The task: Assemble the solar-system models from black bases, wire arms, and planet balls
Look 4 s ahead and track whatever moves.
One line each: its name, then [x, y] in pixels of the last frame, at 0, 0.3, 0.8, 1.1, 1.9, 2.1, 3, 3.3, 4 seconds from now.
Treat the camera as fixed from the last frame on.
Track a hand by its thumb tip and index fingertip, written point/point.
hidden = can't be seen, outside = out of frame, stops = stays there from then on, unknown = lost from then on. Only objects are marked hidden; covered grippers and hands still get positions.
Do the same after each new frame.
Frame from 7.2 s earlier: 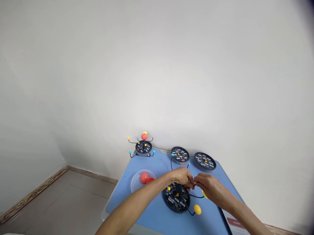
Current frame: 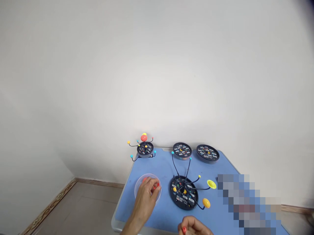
small red planet ball: hidden [198, 198] [177, 169] [176, 173] hidden hidden hidden [175, 176] hidden
left hand: [159, 185]/[162, 185] [170, 180]/[170, 177] [175, 179]/[176, 175] [176, 176]/[178, 179] [176, 174]/[179, 182] [176, 173]/[180, 181] [175, 176]/[178, 185] [174, 179]/[178, 185] [175, 175]/[178, 186]

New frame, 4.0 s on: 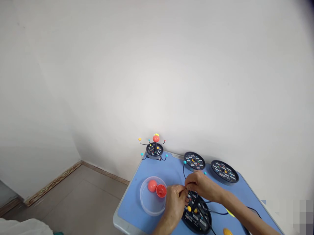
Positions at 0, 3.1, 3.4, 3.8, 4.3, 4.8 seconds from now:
red plastic hemisphere: [153, 185] hidden [148, 188] [148, 196] [148, 184] [145, 190]
red plastic hemisphere: [161, 191] [154, 203] [146, 197] [160, 198] stops
left hand: [188, 186]/[189, 199] [151, 189]/[153, 201] [146, 181]/[151, 187] [147, 195]/[154, 190] [151, 182]/[154, 182] [149, 192]/[150, 183]

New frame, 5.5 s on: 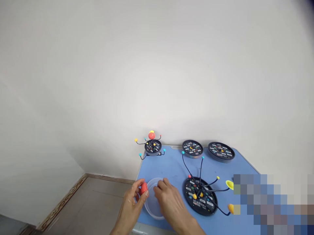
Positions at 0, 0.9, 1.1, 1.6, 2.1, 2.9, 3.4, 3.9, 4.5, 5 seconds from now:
small turquoise planet ball: hidden [245, 228] [237, 200] [218, 191] [216, 194] [214, 191] [215, 194] hidden hidden hidden
red plastic hemisphere: [144, 189] [158, 194] stops
left hand: [147, 189]/[145, 181] [160, 195]/[161, 184] [194, 221]/[195, 206] [212, 199]/[206, 185] [212, 194]/[216, 191] [213, 192]/[221, 199] [213, 192]/[221, 202] [213, 192]/[221, 202] [210, 192]/[218, 202] [209, 191]/[217, 194]
right hand: [158, 192]/[155, 198] [248, 224]/[231, 210] [235, 198]/[228, 197] [220, 193]/[214, 192] [217, 195]/[213, 197] [218, 192]/[211, 192] [218, 189]/[215, 201] [222, 191]/[219, 203] [224, 192]/[217, 199] [216, 183]/[218, 195]

